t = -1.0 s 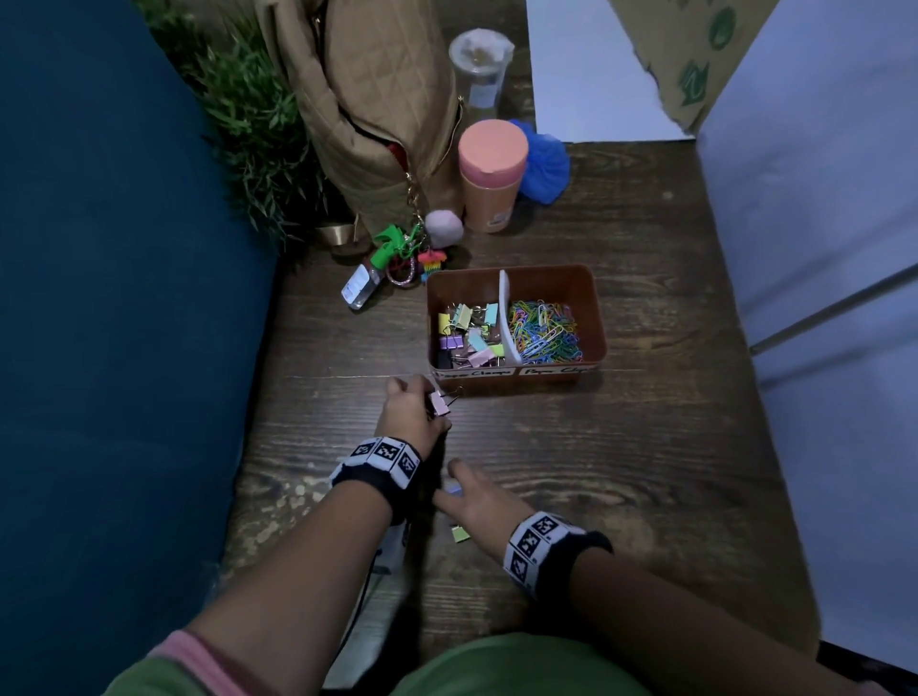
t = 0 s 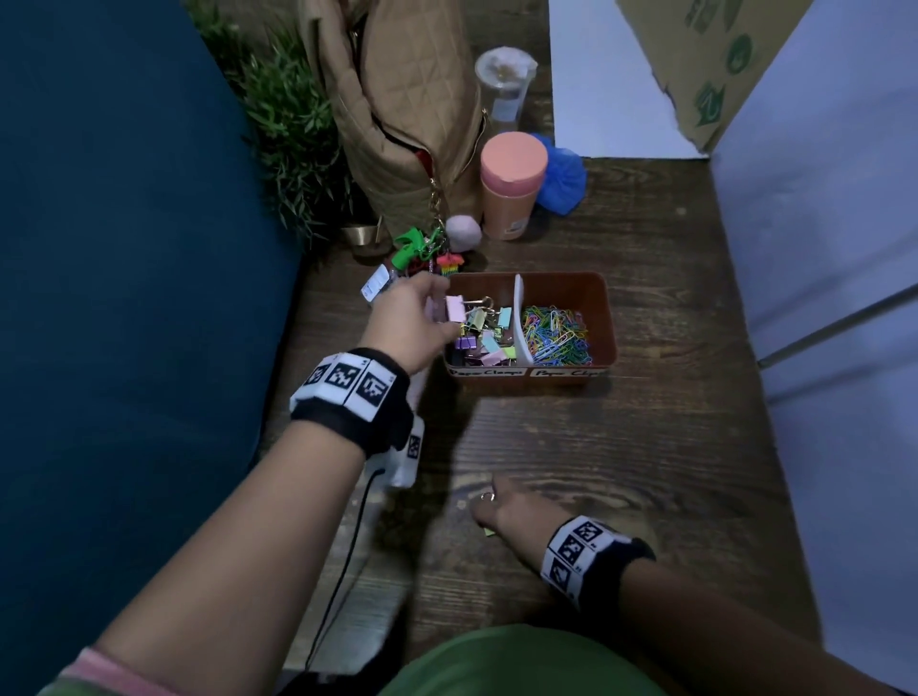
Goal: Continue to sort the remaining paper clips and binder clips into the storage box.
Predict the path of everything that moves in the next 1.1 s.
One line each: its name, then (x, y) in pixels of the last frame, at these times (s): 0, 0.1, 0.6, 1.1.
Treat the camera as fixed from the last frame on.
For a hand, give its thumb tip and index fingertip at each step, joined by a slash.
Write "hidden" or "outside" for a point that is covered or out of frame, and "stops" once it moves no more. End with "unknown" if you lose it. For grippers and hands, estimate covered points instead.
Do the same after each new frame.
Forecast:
pink binder clip: (456, 309) (458, 315) (468, 348) (468, 348)
left hand: (456, 327)/(448, 288) (472, 335)/(457, 279) (410, 488)/(405, 462) (415, 510)/(403, 459)
right hand: (500, 520)/(478, 510) (503, 520)/(479, 507) (510, 515)/(480, 504) (512, 365)/(505, 307)

